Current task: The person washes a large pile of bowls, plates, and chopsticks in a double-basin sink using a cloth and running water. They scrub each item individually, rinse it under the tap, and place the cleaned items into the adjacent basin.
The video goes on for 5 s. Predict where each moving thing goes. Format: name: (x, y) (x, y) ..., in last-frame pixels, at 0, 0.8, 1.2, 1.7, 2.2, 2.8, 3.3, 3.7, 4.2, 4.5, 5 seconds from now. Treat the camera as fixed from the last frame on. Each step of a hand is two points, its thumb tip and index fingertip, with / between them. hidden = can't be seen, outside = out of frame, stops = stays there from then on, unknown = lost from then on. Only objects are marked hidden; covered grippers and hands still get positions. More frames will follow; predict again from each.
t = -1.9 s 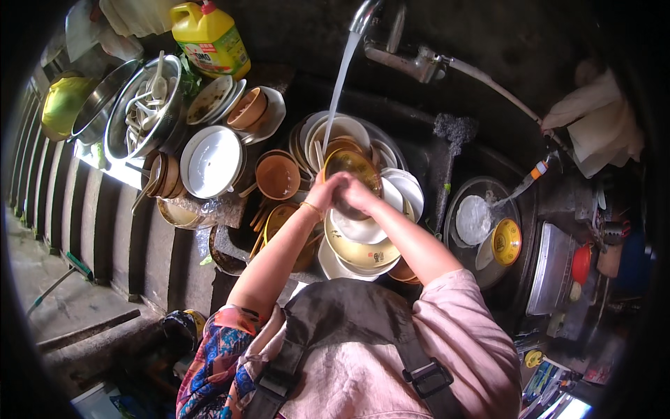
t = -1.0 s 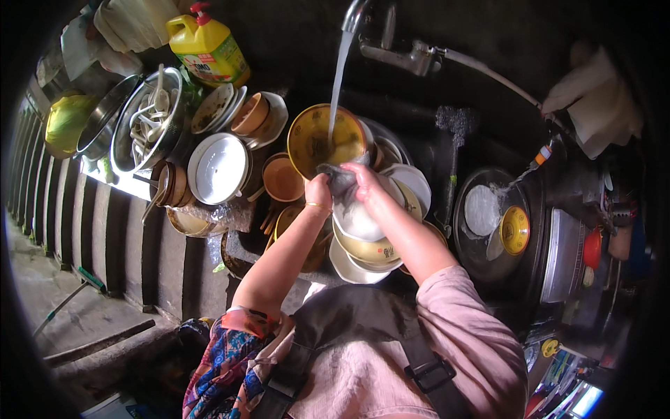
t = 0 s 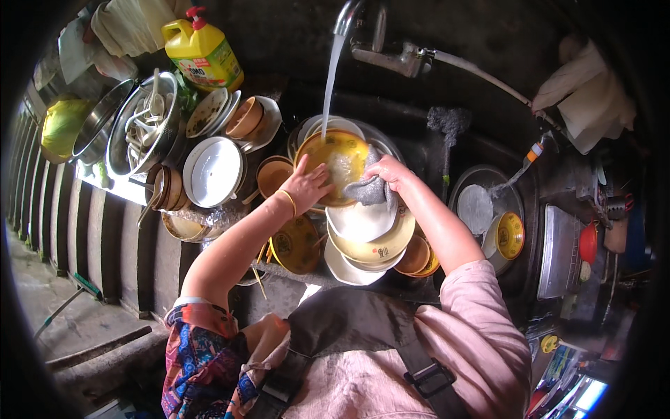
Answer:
grey dishcloth: (370, 186) (353, 171) (336, 178) (354, 219) (362, 228) (362, 209) (354, 166) (365, 170) (358, 193) (338, 209) (329, 176)
yellow patterned bowl: (334, 167) (335, 142) (335, 130) (320, 128) (478, 213) stops
white soup spoon: hidden hidden hidden (333, 190) (333, 190) (335, 182) (337, 175) (359, 171) (361, 171) (344, 173) (333, 147)
left hand: (320, 194)/(331, 182) (340, 167)/(341, 159) (321, 119)/(335, 123) (314, 116)/(325, 114) (481, 220)/(477, 215) (310, 185)/(308, 179) (340, 199)/(348, 196) (348, 183)/(350, 193) (341, 194)/(339, 198) (330, 199)/(328, 204) (313, 152)/(318, 173)
right hand: (365, 171)/(364, 170) (356, 163)/(346, 161) (337, 190)/(335, 170) (361, 223)/(356, 212) (364, 235)/(364, 216) (340, 214)/(340, 207) (344, 176)/(356, 159) (387, 153)/(364, 154) (352, 173)/(349, 177) (335, 182)/(332, 184) (321, 180)/(323, 178)

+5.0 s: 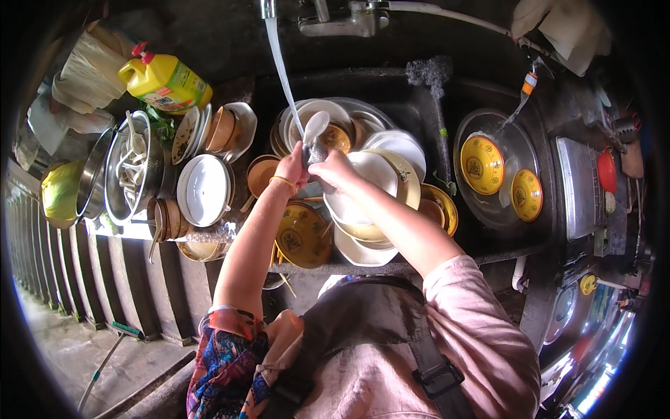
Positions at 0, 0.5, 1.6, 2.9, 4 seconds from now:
grey dishcloth: (319, 162) (356, 193) (326, 200) (352, 154) (372, 149)
white octagonal bowl: (362, 185) (362, 185) (333, 196) (315, 132) (326, 136)
left hand: (298, 143)/(309, 162) (307, 145)/(310, 132) (307, 182)/(308, 187) (334, 167)/(334, 176) (329, 183)/(321, 183)
right hand: (312, 168)/(314, 166) (357, 205)/(358, 192) (341, 208)/(335, 187) (343, 149)/(349, 144) (357, 148)/(359, 149)

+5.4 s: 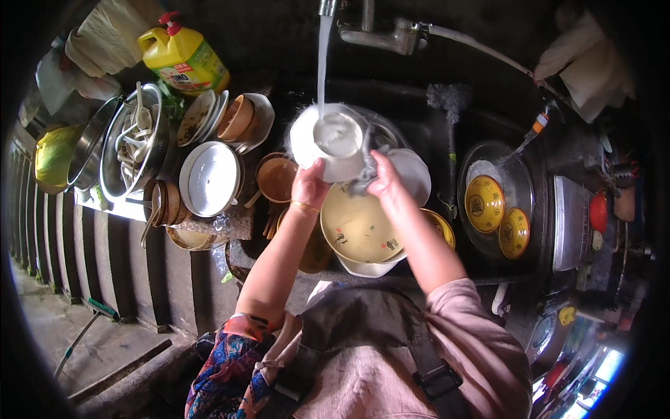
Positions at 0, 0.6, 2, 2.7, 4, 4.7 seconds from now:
grey dishcloth: (364, 174) (332, 167) (371, 158) (384, 194) (308, 165) (375, 153)
white octagonal bowl: (331, 141) (324, 137) (393, 149) (523, 181) stops
large cream plate with markings: (363, 221) (363, 221) (363, 221) (363, 221) (326, 154) (326, 148)
left hand: (319, 162)/(319, 147) (311, 147)/(319, 141) (332, 165)/(335, 156) (411, 159)/(398, 156) (295, 180)/(301, 160) (313, 177)/(315, 170)
right hand: (366, 148)/(354, 149) (345, 147)/(341, 148) (369, 156)/(375, 154) (382, 209)/(387, 196) (308, 186)/(312, 173) (364, 163)/(367, 157)

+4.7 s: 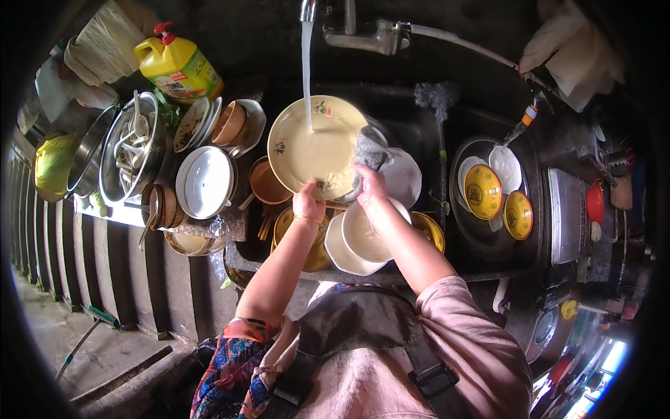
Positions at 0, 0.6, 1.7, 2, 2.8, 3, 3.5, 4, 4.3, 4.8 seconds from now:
grey dishcloth: (368, 154) (379, 165) (405, 147) (360, 199) (320, 179) (362, 163) (373, 213) (398, 212) (410, 190) (339, 187)
large cream plate with markings: (319, 148) (335, 146) (348, 140) (334, 166) (326, 162) (338, 167) (434, 169) (480, 221) (480, 233) (480, 233)
left hand: (308, 177)/(310, 171) (308, 166)/(313, 170) (287, 129)/(325, 145) (302, 161)/(311, 156) (303, 176)/(310, 166) (317, 177)/(321, 169) (403, 193)/(402, 188) (485, 222)/(497, 213) (395, 230)/(403, 222) (117, 365)/(143, 337)
right hand: (357, 163)/(361, 158) (360, 175)/(362, 172) (390, 170)/(394, 161) (380, 192)/(371, 174) (327, 174)/(321, 152) (357, 153)/(359, 138) (384, 200)/(382, 191) (408, 210)/(409, 199) (422, 180)/(403, 181) (337, 185)/(336, 182)

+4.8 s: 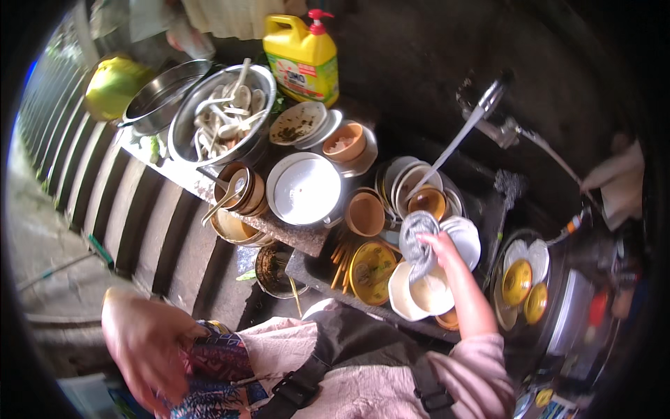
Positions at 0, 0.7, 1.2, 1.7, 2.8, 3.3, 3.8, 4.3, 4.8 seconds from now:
grey dishcloth: (419, 239) (408, 203) (373, 77) (361, 54) (461, 288) (456, 286) (430, 267) (423, 260) (438, 255)
left hand: (198, 379)/(258, 353) (130, 3)/(135, 2) (331, 11)/(332, 9) (337, 16)/(331, 22) (538, 154)/(530, 143) (416, 275)/(418, 267) (416, 261)/(406, 261) (408, 272)/(405, 277) (424, 267)/(429, 265)
right hand: (419, 236)/(417, 232) (407, 186)/(402, 192) (385, 57)/(379, 55) (392, 46)/(373, 37) (464, 287)/(467, 276) (455, 282)/(458, 278) (426, 279)/(426, 279) (419, 274)/(420, 272) (436, 259)/(440, 250)

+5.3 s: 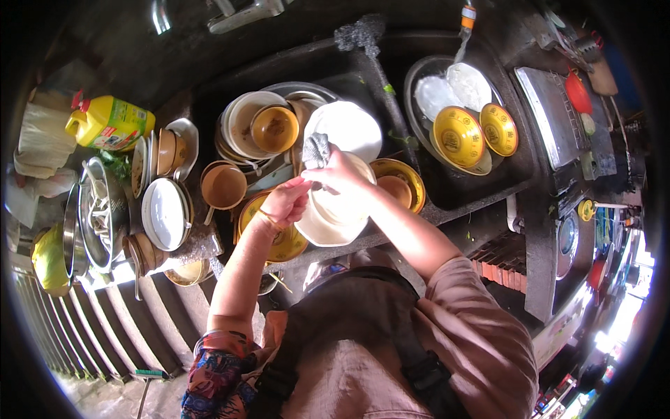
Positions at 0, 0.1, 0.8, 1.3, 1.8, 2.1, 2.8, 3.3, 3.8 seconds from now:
grey dishcloth: (316, 153) (329, 163) (348, 173) (307, 190) (327, 201) (317, 195) (297, 160) (347, 137) (366, 119)
white soup spoon: (314, 180) (316, 181) (424, 84) stops
white ribbed bowl: (343, 189) (343, 189) (343, 189) (342, 187) (347, 189) (336, 184) (313, 149) (299, 132) (317, 128)
left hand: (311, 186)/(314, 183) (315, 191)/(318, 186) (324, 149)/(309, 149) (280, 182)/(319, 176) (317, 181)/(317, 185) (295, 166)/(311, 185) (302, 177)/(306, 164) (300, 146)/(299, 132) (297, 129)/(305, 124)
right hand: (311, 167)/(312, 156) (315, 164)/(316, 153) (347, 188)/(355, 168) (317, 194)/(312, 186) (330, 223)/(331, 190) (331, 210)/(333, 200) (296, 170)/(313, 142) (340, 132)/(344, 128) (357, 130)/(365, 127)

